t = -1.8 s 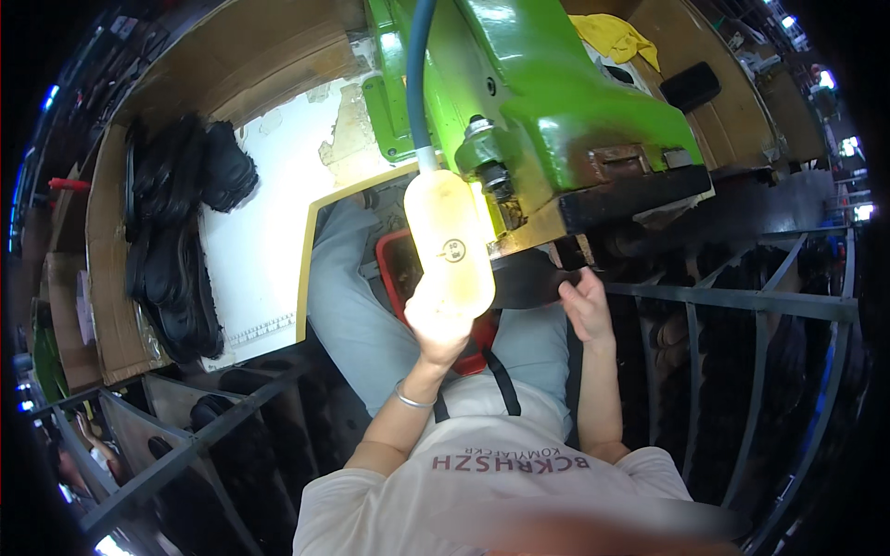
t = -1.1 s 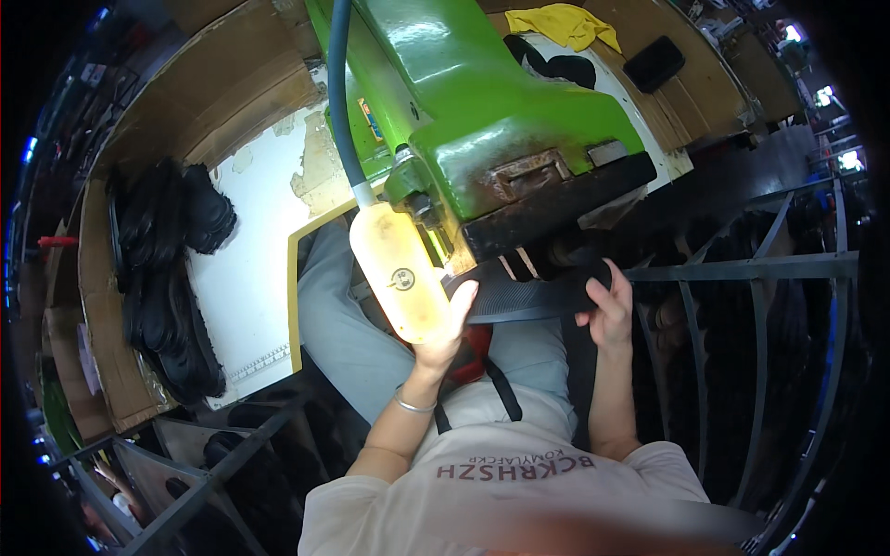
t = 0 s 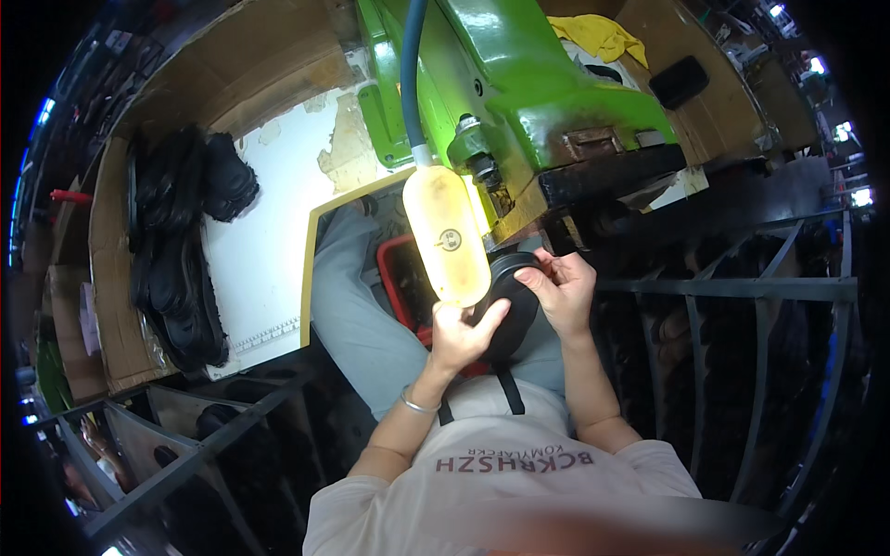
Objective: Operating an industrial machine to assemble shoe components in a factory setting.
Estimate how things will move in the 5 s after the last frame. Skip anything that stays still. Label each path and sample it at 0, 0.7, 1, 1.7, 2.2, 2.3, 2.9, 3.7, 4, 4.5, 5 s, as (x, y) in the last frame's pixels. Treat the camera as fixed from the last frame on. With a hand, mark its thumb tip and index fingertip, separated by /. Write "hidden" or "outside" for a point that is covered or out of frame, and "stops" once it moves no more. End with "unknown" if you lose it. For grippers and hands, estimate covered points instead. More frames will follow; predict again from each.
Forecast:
black shoe sole: (509, 306) (493, 300) (490, 297) (463, 308) (600, 209) (622, 181) (614, 126) hidden hidden hidden hidden
black shoe sole: (229, 177) (229, 177) (229, 177) (229, 177) (229, 177) (229, 177) (222, 183) (393, 307) (490, 325) (517, 309) (546, 279)
left hand: (500, 305)/(490, 285) (429, 294)/(402, 258) (418, 304)/(403, 275) (421, 345)/(399, 337) (379, 253)/(374, 233) (327, 221)/(316, 205) (242, 200)/(230, 199) (375, 296)/(299, 265) (489, 311)/(481, 289) (518, 278)/(516, 274) (504, 275)/(495, 267)
right hand: (517, 271)/(529, 259) (539, 303)/(554, 290) (526, 297)/(546, 275) (460, 268)/(501, 221) (605, 232)/(619, 218) (632, 202)/(646, 191) (618, 138)/(637, 134) (487, 292)/(485, 242) (501, 360)/(497, 336) (513, 367)/(509, 332) (609, 258)/(618, 235)

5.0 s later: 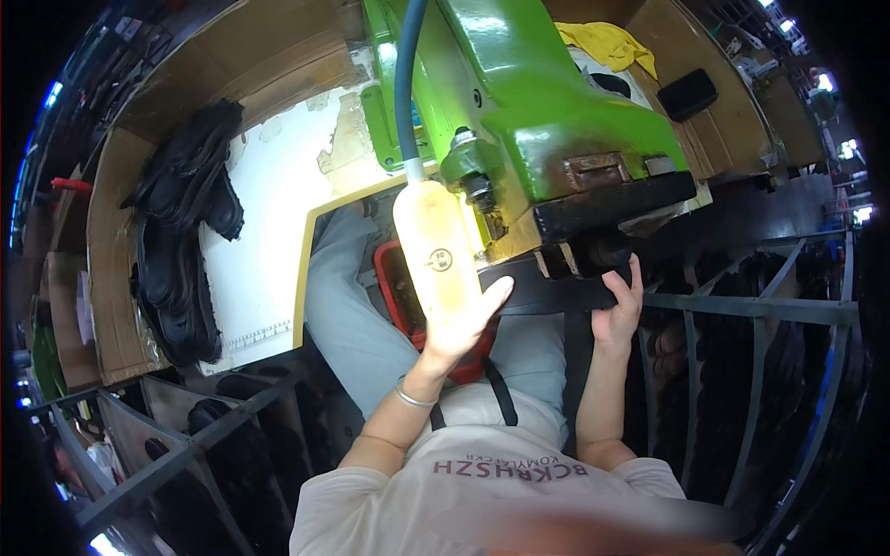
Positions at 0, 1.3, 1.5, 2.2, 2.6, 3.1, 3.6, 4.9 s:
black shoe sole: (542, 293) (496, 314) (507, 310) (508, 307) (516, 310) (536, 289) (418, 320) (405, 314)
left hand: (500, 286)/(491, 278) (473, 298)/(467, 284) (491, 279)/(486, 274) (495, 276)/(489, 264) (480, 301)/(473, 286) (483, 284)/(474, 270) (386, 329)/(375, 318) (374, 313)/(358, 268)
right hand: (608, 272)/(618, 249) (510, 287)/(515, 278) (528, 286)/(530, 277) (491, 343)/(491, 314) (549, 353)/(547, 337) (604, 229)/(602, 224) (494, 273)/(499, 241) (479, 317)/(487, 305)

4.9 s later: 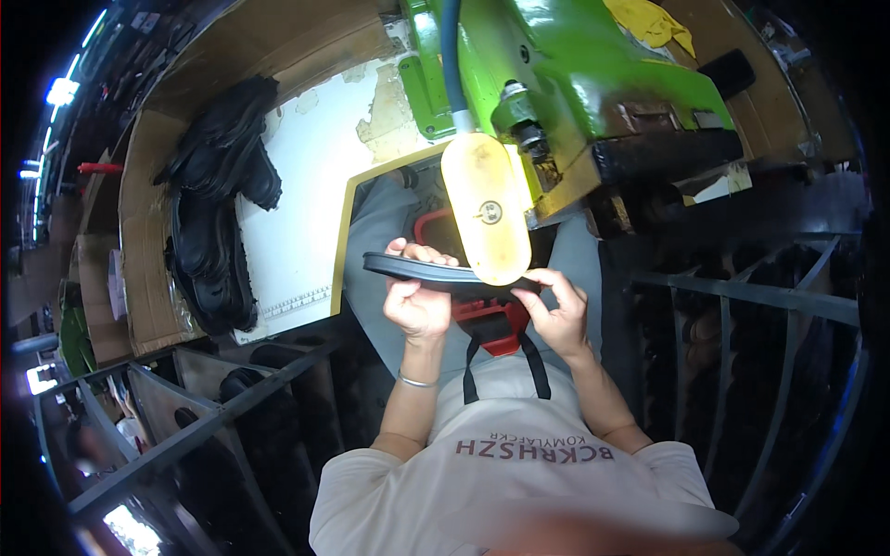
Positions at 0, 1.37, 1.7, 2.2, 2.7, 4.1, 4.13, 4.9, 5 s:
black shoe sole: (448, 277) (496, 279) (608, 232) (703, 152) hidden hidden hidden hidden hidden
black shoe sole: (206, 250) (206, 250) (206, 250) (222, 226) (438, 293) (574, 245) (576, 243) (517, 265) (551, 251)
left hand: (414, 279)/(399, 234) (470, 287)/(468, 283) (266, 186)/(242, 196) (252, 241)/(245, 237) (427, 314)/(394, 244) (544, 261)/(535, 241) (547, 258)/(539, 239) (469, 285)/(459, 266) (502, 278)/(493, 258)
right hand: (520, 288)/(529, 275) (501, 307)/(509, 280) (619, 269)/(625, 259) (697, 171)/(710, 177) (545, 281)/(543, 237) (659, 207)/(664, 187) (663, 205)/(667, 185) (593, 226)/(600, 199) (620, 212)/(625, 190)

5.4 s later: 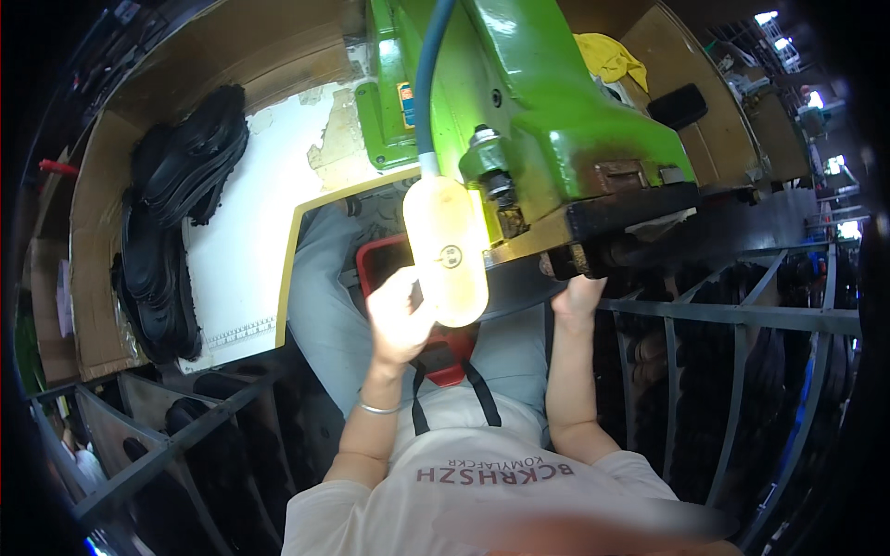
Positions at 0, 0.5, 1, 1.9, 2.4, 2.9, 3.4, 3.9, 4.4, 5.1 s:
black shoe sole: (503, 285) (438, 328) (495, 292) (496, 287) (485, 294) (481, 328) (519, 321) (496, 293) (518, 284) (479, 291)
left hand: (441, 293)/(436, 272) (401, 356)/(395, 343) (453, 295)/(437, 268) (441, 290)/(409, 289) (414, 292)/(385, 276) (479, 316)/(473, 291) (481, 293)/(473, 283) (432, 302)/(416, 281) (472, 294)/(467, 281) (419, 308)/(407, 294)
right hand: (568, 239)/(580, 212) (486, 274)/(497, 235) (550, 252)/(557, 232) (570, 235)/(582, 203) (555, 250)/(564, 226) (493, 272)/(516, 230) (531, 371)/(531, 346) (556, 266)/(557, 241) (595, 250)/(596, 236) (541, 263)/(545, 242)

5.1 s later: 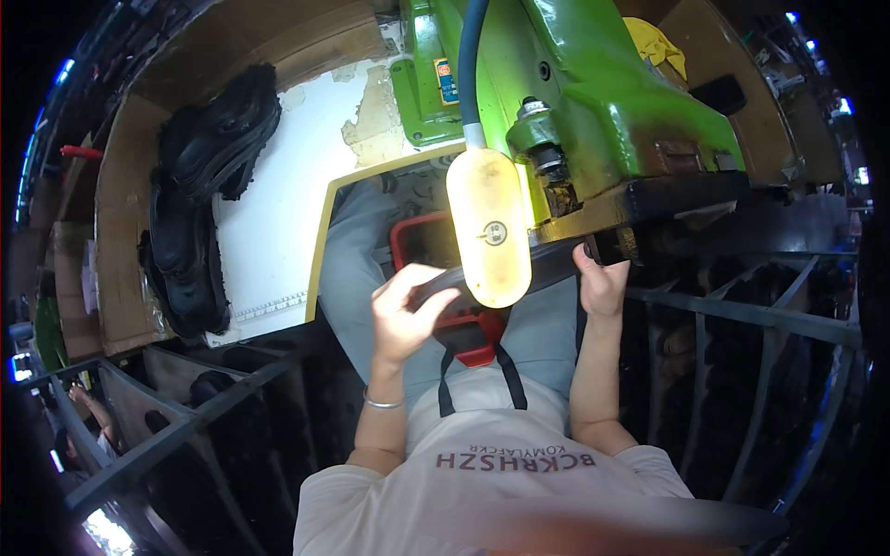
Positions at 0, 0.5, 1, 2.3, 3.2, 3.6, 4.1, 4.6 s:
black shoe sole: (515, 274) (468, 310) (546, 266) (532, 296) (682, 167) (650, 131) hidden hidden
black shoe sole: hidden hidden hidden hidden hidden hidden (257, 150) (442, 319)
black shoe sole with ragged edges: (229, 128) (229, 128) (229, 128) (229, 128) (240, 121) (192, 253) (217, 238) (217, 238)
left hand: (452, 288)/(441, 273) (424, 319)/(408, 307) (481, 291)/(472, 277) (512, 295)/(506, 275) (250, 158)/(219, 139) (210, 257)/(212, 253) (269, 182)/(244, 170) (406, 348)/(392, 297)
right hand: (578, 248)/(582, 227) (524, 260)/(534, 233) (600, 256)/(607, 234) (541, 260)/(570, 240) (684, 207)/(685, 198) (629, 173)/(651, 174) (539, 255)/(542, 243) (513, 292)/(490, 268)

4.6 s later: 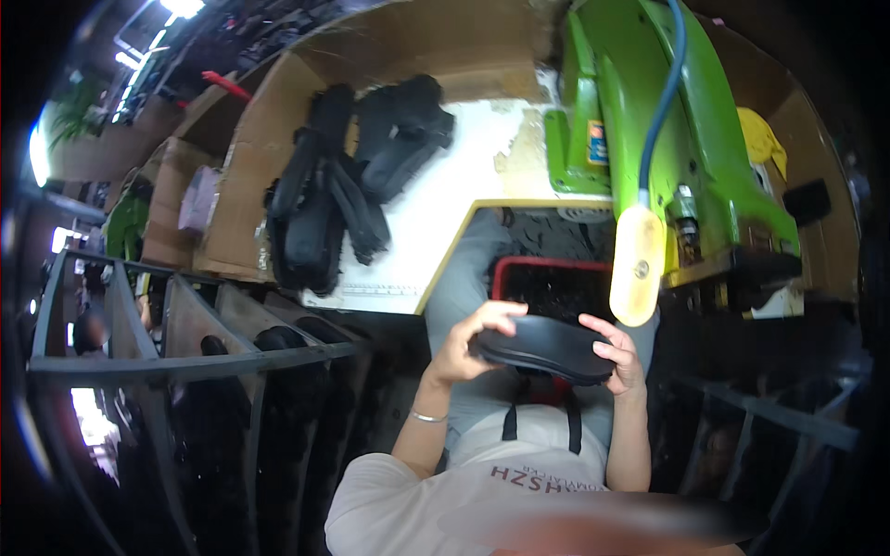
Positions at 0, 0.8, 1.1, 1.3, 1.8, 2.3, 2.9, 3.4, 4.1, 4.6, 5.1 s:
black shoe sole: (542, 347) (622, 356) (657, 348) (653, 331) (561, 326) (618, 349) (647, 345) (567, 327) (722, 315) (759, 231) hidden
left hand: (507, 361)/(514, 312) (626, 330)/(626, 322) (621, 328)/(618, 318) (617, 324)/(612, 307) (528, 322)/(525, 310) (625, 328)/(625, 319) (608, 330)/(606, 315) (535, 317)/(530, 302) (437, 256)/(417, 241) (349, 247)/(330, 232) (370, 259)/(359, 257)
right hand: (606, 343)/(591, 317) (607, 404)/(616, 375) (703, 361)/(722, 335) (716, 319)/(731, 294) (641, 324)/(655, 295) (626, 337)/(643, 314) (696, 359)/(701, 343) (636, 321)/(651, 294) (757, 321)/(764, 307) (752, 262)/(756, 272) (752, 277)/(746, 260)

